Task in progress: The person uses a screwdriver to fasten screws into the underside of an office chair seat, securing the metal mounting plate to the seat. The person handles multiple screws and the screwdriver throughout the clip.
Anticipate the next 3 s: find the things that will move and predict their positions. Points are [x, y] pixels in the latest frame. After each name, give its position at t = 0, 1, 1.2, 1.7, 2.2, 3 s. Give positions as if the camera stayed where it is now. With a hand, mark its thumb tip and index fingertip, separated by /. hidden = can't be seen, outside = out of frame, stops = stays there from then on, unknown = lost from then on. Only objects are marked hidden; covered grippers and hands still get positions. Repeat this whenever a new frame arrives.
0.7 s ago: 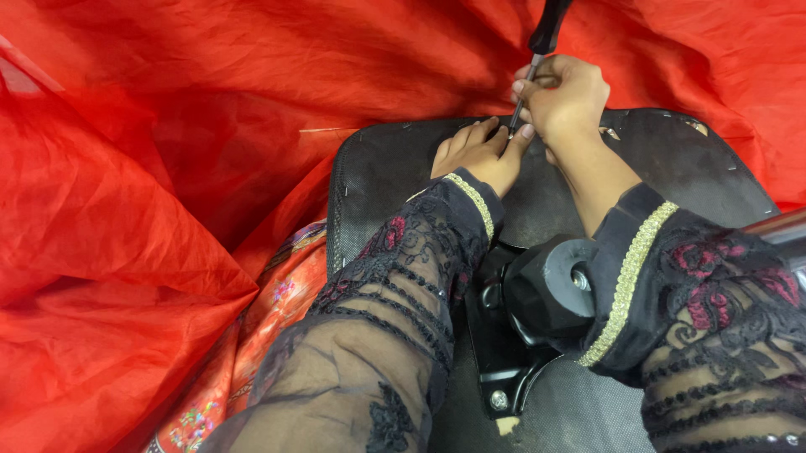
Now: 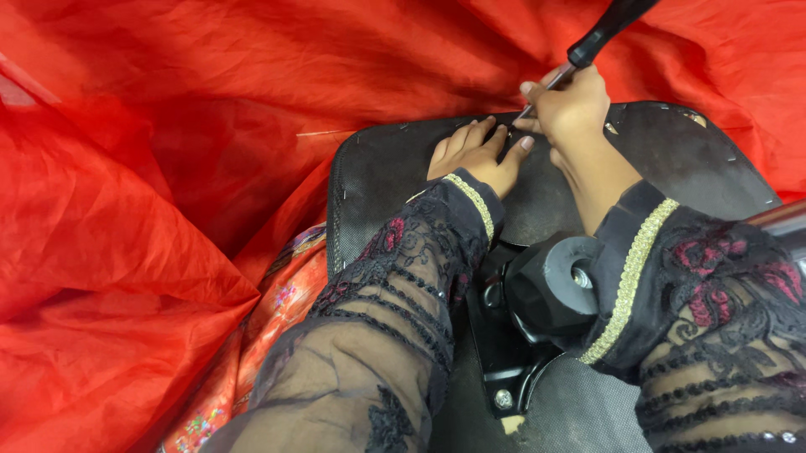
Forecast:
black-handled screwdriver: [576, 60] [556, 57] [558, 63] [569, 57] [559, 68] [724, 81]
left hand: [529, 143]/[502, 127] [532, 155]/[503, 127] [530, 157]/[502, 128] [528, 159]/[500, 125] [516, 160]/[493, 133] [447, 285]/[461, 232]
right hand: [529, 88]/[550, 80] [521, 94]/[535, 93] [518, 99]/[536, 96] [534, 91]/[535, 92] [512, 99]/[526, 104] [618, 140]/[614, 131]

